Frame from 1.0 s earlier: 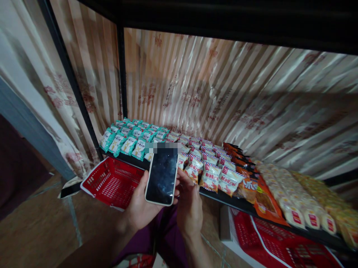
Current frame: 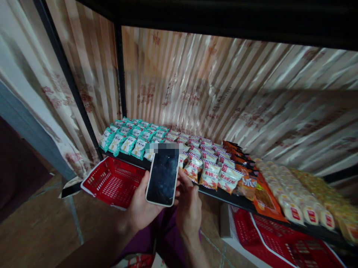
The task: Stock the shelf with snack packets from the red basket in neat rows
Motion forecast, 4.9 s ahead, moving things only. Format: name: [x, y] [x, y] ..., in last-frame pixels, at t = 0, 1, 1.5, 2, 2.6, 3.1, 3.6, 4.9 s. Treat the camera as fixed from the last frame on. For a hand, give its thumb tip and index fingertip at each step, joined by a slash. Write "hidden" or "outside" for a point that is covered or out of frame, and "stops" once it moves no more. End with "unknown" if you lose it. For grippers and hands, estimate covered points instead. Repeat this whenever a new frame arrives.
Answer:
smartphone in a light case: [163, 176] [161, 176] [159, 176] [160, 178] [161, 178] [160, 174] [160, 172] [160, 169]
left hand: [151, 170]/[173, 175] [148, 170]/[170, 175] [147, 171]/[163, 170] [147, 172]/[164, 174] [146, 172]/[168, 175] [146, 169]/[168, 171] [146, 167]/[168, 169] [147, 164]/[167, 165]
right hand: [195, 188]/[180, 172] [195, 189]/[177, 173] [189, 199]/[173, 181] unknown

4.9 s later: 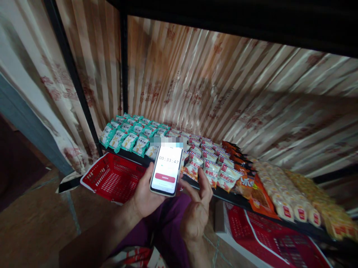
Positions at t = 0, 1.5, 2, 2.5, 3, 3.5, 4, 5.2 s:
left hand: [154, 163]/[174, 164] [151, 161]/[172, 164] [151, 162]/[174, 165] [152, 162]/[175, 166] [152, 163]/[174, 166] [152, 162]/[174, 166] [151, 163]/[172, 166] [147, 166]/[169, 170]
right hand: [198, 206]/[180, 182] [201, 201]/[183, 181] [198, 201]/[183, 181] [197, 200]/[185, 181] [197, 198]/[184, 180] [198, 198]/[185, 180] [197, 199]/[184, 181] [193, 205]/[182, 186]

